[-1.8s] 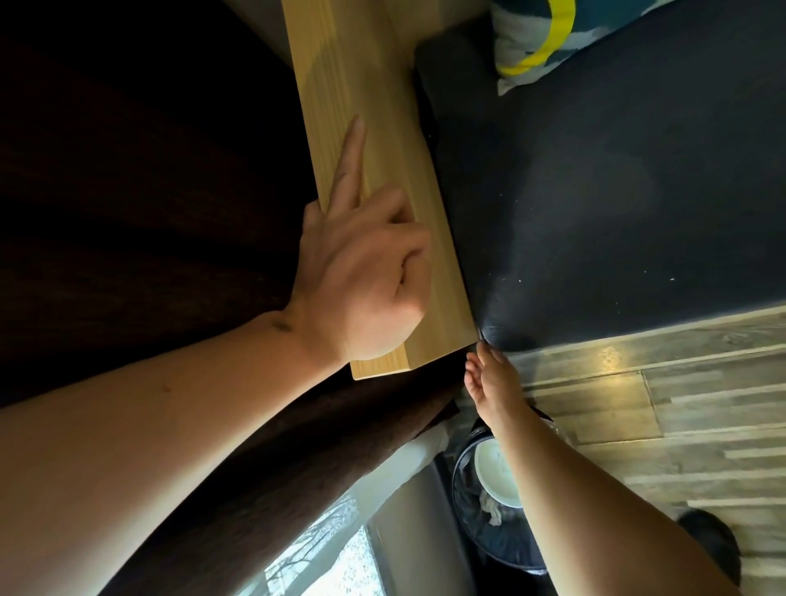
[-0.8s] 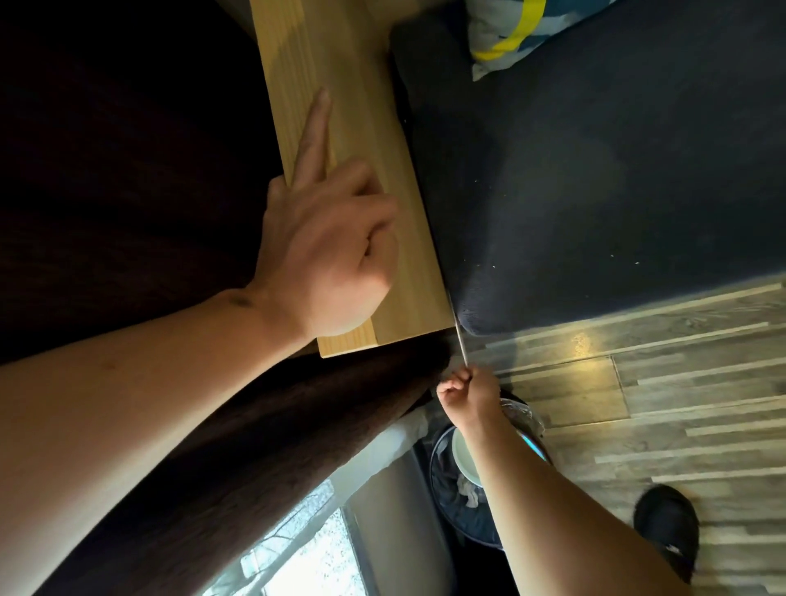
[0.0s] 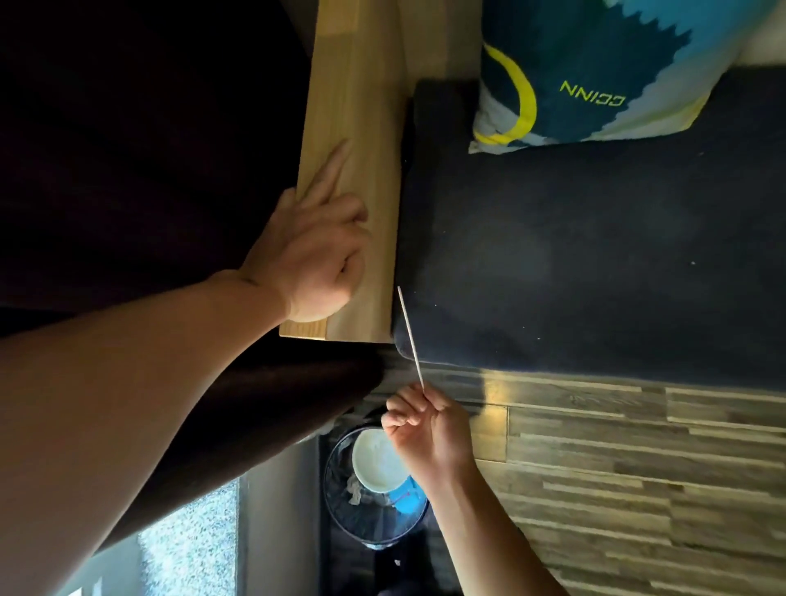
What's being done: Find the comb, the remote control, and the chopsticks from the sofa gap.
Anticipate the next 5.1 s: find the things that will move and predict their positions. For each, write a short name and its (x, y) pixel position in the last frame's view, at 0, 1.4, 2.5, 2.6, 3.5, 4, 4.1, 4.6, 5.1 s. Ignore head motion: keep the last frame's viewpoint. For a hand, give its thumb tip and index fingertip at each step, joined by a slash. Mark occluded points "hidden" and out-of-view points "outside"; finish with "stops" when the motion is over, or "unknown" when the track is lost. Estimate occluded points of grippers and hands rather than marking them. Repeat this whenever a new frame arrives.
white plastic comb: (411, 340) (477, 83) (421, 168) (421, 170) (418, 166) (424, 174) (426, 170) (432, 196) (425, 204)
black remote control: hidden hidden hidden hidden hidden hidden hidden (404, 132) (409, 97)
left hand: (356, 247)/(345, 270) (457, 97)/(450, 111) (396, 136)/(423, 138) (396, 144)/(422, 141) (419, 148)/(419, 144) (431, 152)/(430, 148) (435, 150)/(433, 147) (437, 176)/(444, 171) (430, 186)/(440, 175)
right hand: (416, 385)/(429, 405) (525, 103)/(550, 110) (405, 134)/(407, 156) (404, 132)/(406, 151) (399, 147)/(409, 153) (402, 131)/(410, 147) (403, 125)/(408, 156) (400, 124)/(400, 145) (409, 99)/(408, 126)

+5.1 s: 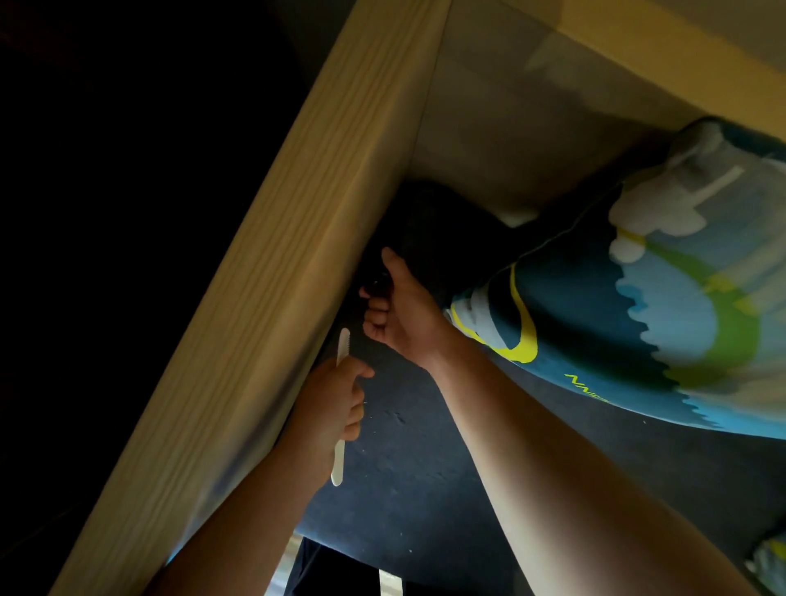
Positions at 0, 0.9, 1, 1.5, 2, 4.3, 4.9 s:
white plastic comb: (340, 407) (338, 386) (339, 382) (398, 390) hidden (779, 455) outside
black remote control: (383, 252) (421, 298) (428, 307) (426, 387) (544, 483) outside outside
left hand: (360, 375)/(374, 377) (364, 354)/(359, 359) (364, 349)/(367, 355) (387, 328)/(419, 353) (575, 443)/(572, 456) outside outside
right hand: (382, 252)/(366, 290) (417, 306)/(420, 349) (426, 316)/(427, 361) (451, 480)/(472, 501) (542, 586)/(546, 589) outside outside

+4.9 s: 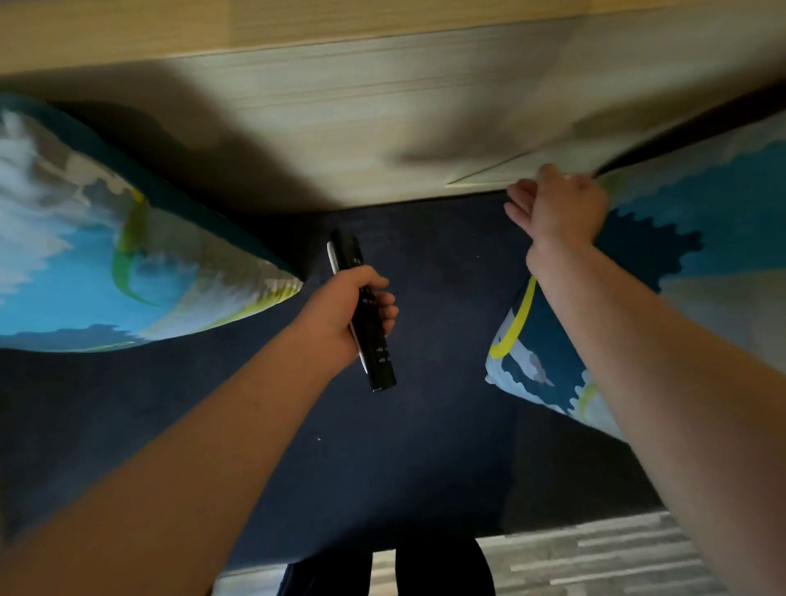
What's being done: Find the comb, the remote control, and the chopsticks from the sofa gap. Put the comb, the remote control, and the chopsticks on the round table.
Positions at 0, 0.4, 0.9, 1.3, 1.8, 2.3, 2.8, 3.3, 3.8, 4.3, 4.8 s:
white plastic comb: (346, 307) (351, 344) (450, 460) (571, 534) (643, 545) (638, 562) outside outside hidden hidden hidden
black remote control: (364, 311) (370, 345) (468, 472) (580, 557) (653, 565) (650, 576) outside outside hidden hidden hidden
wooden chopstick: (497, 184) (412, 358) (516, 524) outside outside outside outside hidden hidden hidden hidden
wooden chopstick: hidden (706, 482) (706, 482) (706, 482) (706, 482) (703, 477) (757, 564) outside hidden hidden hidden
left hand: (390, 287)/(387, 290) (400, 318)/(405, 315) (496, 467)/(501, 448) (614, 548)/(609, 545) (688, 557)/(678, 552) (683, 566)/(672, 558) outside outside unknown
right hand: (544, 176)/(533, 178) (461, 387)/(454, 383) (493, 554)/(478, 547) (661, 568)/(658, 566) (718, 500)/(728, 518) (696, 481)/(701, 491) (736, 569)/(743, 584) outside unknown

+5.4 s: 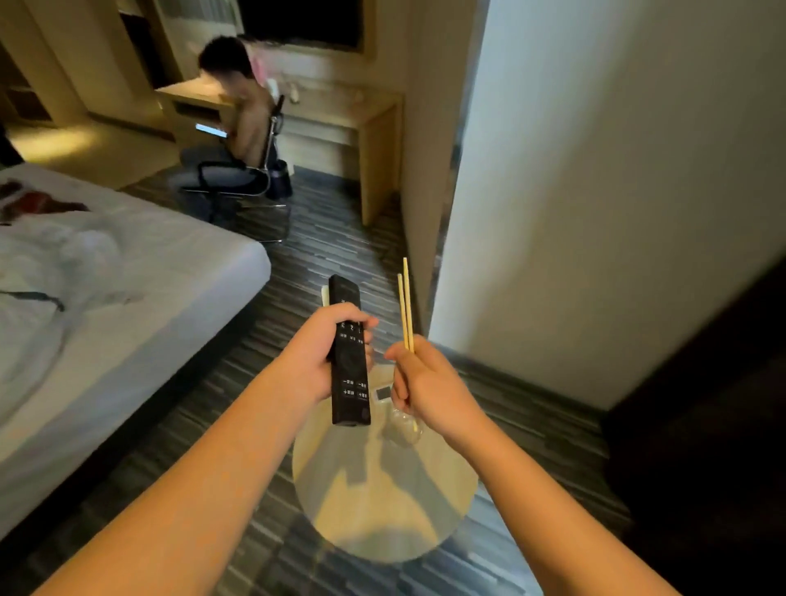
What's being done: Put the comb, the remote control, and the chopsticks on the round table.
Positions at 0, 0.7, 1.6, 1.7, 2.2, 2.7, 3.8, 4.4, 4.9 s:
white plastic comb: (325, 320) (327, 359) (328, 463) (328, 469) (339, 468) (336, 472) stops
black remote control: (349, 351) (346, 380) (368, 486) stops
wooden chopstick: (404, 334) (375, 375) (389, 479) (387, 477) (388, 482) (390, 484) (411, 491) (405, 487) (403, 498)
wooden chopstick: (410, 326) (377, 369) (391, 478) (392, 477) (392, 480) (392, 482) (413, 489) (407, 486) (405, 497)
left hand: (373, 320)/(379, 328) (352, 356)/(363, 369) (334, 451)/(338, 455) (334, 453)/(338, 461) (339, 456)/(342, 462) (338, 458)/(339, 465) (334, 458)/(336, 461) (338, 468)/(338, 473) (341, 477)/(335, 477)
right hand: (400, 349)/(387, 361) (358, 368)/(350, 383) (366, 489)/(366, 489) (368, 489)/(370, 487) (366, 487)/(372, 491) (369, 488)/(374, 493) (407, 508)/(411, 501) (404, 503)/(406, 502) (402, 513)/(400, 513)

